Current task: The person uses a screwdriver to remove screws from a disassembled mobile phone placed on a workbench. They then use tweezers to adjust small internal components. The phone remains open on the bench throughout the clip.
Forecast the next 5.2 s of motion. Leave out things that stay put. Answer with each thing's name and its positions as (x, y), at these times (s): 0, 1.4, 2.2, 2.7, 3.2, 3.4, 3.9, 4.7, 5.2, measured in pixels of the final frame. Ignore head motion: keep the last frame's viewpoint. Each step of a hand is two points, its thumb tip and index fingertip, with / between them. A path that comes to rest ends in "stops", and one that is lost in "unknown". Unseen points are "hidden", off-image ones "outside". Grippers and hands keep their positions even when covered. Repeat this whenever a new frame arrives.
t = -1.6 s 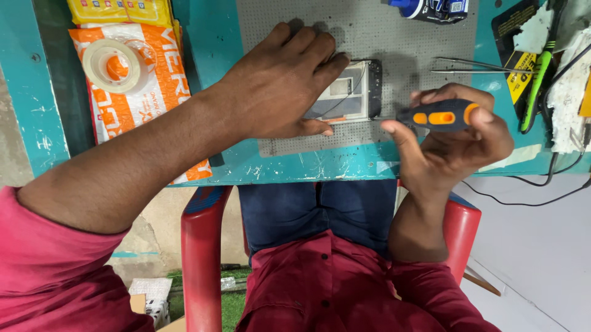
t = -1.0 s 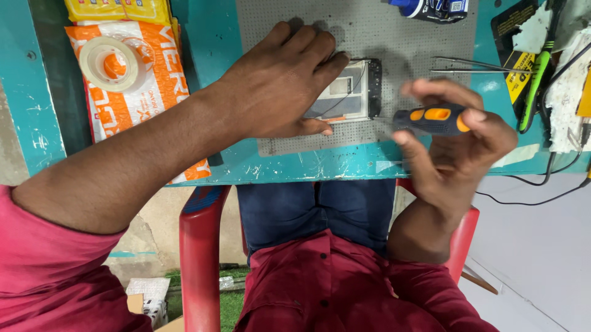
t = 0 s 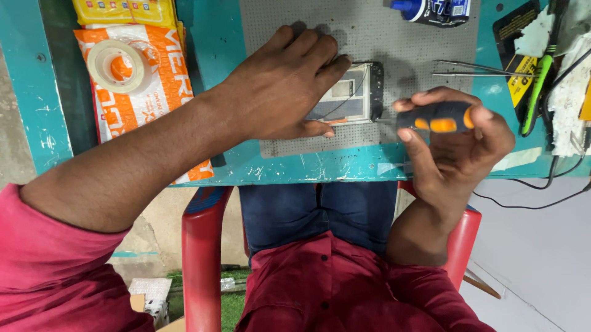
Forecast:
black and orange screwdriver: (431, 117) (432, 110) (455, 100) (437, 96) (435, 98) (431, 96) (422, 70) (411, 81) (420, 92)
left hand: (321, 136)/(339, 59) (322, 136)/(340, 61) (321, 135)/(340, 61) (319, 136)/(338, 62) (319, 137)/(337, 61) (320, 138)/(338, 61) (338, 108)/(344, 59) (399, 110)/(443, 52) (421, 120)/(442, 67)
right hand: (388, 130)/(474, 112) (387, 127)/(469, 108) (411, 102)/(508, 110) (395, 96)/(487, 101) (392, 95)/(479, 101) (386, 96)/(472, 95) (382, 86)/(467, 51) (392, 95)/(435, 78) (388, 111)/(448, 93)

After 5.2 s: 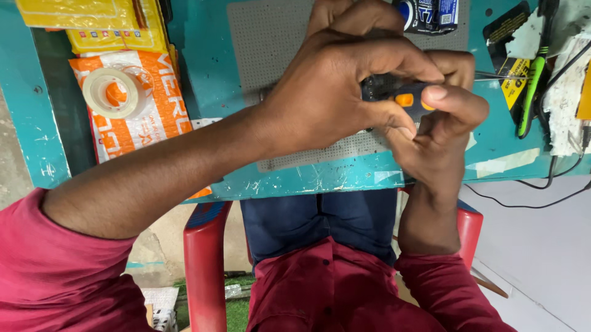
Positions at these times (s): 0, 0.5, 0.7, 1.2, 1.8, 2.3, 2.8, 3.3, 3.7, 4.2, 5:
black and orange screwdriver: (406, 98) (401, 86) (403, 84) (412, 83) (404, 83) (415, 78) (406, 91) (410, 79) (418, 85) (412, 78) (417, 80)
left hand: (408, 125)/(424, 74) (400, 118)/(430, 68) (410, 128)/(423, 64) (346, 68)/(367, 38) (294, 110)/(309, 76) (294, 109)/(306, 80) (293, 106)/(309, 77) (292, 107)/(309, 77) (296, 103)/(310, 77) (296, 100)/(311, 74) (294, 105)/(308, 78)
right hand: (377, 116)/(433, 98) (381, 110)/(424, 86) (373, 114)/(430, 86) (370, 109)/(442, 78) (366, 99)/(435, 75) (370, 97)/(452, 68) (370, 107)/(430, 83) (373, 108)/(446, 69) (389, 94)/(463, 79) (373, 94)/(455, 71) (381, 102)/(448, 71)

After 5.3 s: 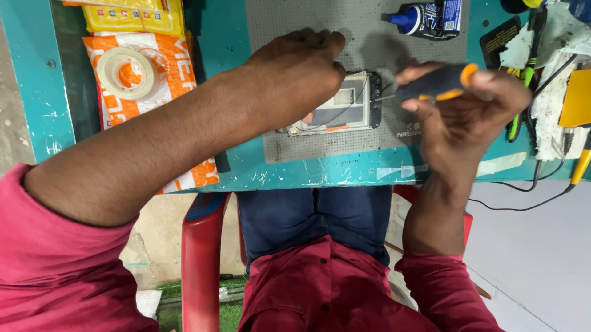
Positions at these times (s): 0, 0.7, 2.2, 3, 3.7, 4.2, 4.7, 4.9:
right hand: (392, 102)/(472, 77) (400, 97)/(460, 77) (399, 97)/(482, 75) (388, 108)/(479, 75) (400, 104)/(482, 74) (388, 107)/(487, 78) (381, 104)/(477, 77) (393, 102)/(478, 76)

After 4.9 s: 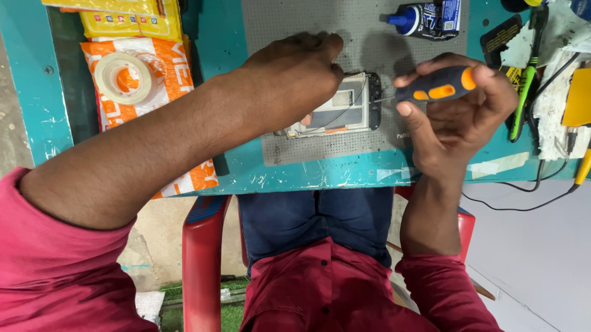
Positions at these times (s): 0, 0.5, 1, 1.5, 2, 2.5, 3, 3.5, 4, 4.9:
black and orange screwdriver: (430, 87) (437, 77) (441, 81) (439, 87) (433, 85) (450, 85) (444, 84) (435, 82) (442, 82) (430, 90)
left hand: (301, 108)/(320, 81) (301, 108)/(320, 82) (325, 96)/(345, 77) (322, 143)/(352, 92) (320, 139)/(350, 91) (321, 139)/(349, 91) (321, 138)/(349, 89) (320, 139)/(348, 91) (321, 137)/(348, 93) (323, 136)/(354, 88)
right hand: (392, 101)/(478, 74) (397, 100)/(487, 64) (396, 105)/(490, 71) (391, 104)/(489, 77) (398, 101)/(486, 76) (413, 97)/(507, 75) (408, 97)/(497, 74) (396, 100)/(481, 73) (407, 96)/(487, 69) (386, 102)/(470, 80)

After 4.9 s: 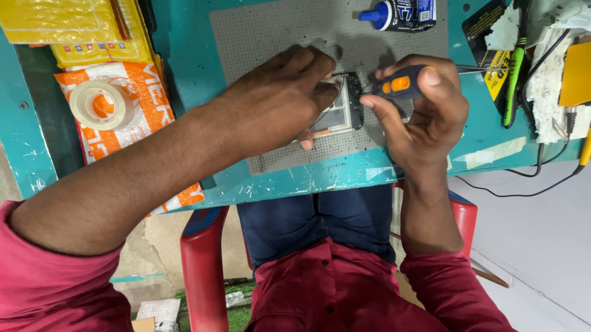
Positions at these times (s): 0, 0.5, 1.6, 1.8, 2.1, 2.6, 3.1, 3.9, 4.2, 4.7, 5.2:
black and orange screwdriver: (397, 85) (402, 87) (407, 77) (411, 76) (408, 76) (412, 76) (412, 76) (415, 75) (418, 73) (413, 81) (418, 73)
right hand: (359, 100)/(429, 73) (379, 99)/(429, 75) (373, 104)/(445, 64) (375, 100)/(446, 58) (372, 96)/(448, 60) (377, 98)/(449, 62) (367, 101)/(452, 64) (368, 97)/(464, 65) (379, 97)/(458, 67) (389, 93)/(461, 59) (380, 96)/(458, 55)

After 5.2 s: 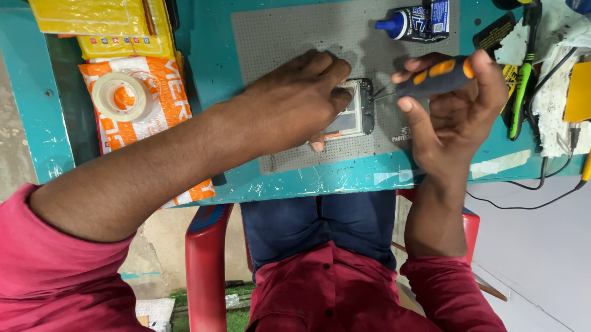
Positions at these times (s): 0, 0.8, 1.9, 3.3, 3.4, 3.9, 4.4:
black and orange screwdriver: (430, 80) (424, 91) (423, 104) (433, 92) (433, 87) (431, 89) (437, 85)
left hand: (314, 145)/(340, 98) (319, 150)/(354, 94) (321, 143)/(359, 92) (322, 137)/(362, 88) (323, 136)/(361, 88) (321, 137)/(359, 88) (317, 136)/(353, 86)
right hand: (392, 102)/(471, 63) (386, 106)/(456, 81) (393, 119)/(453, 99) (401, 106)/(475, 85) (398, 110)/(472, 87) (390, 107)/(471, 85) (399, 101)/(478, 79)

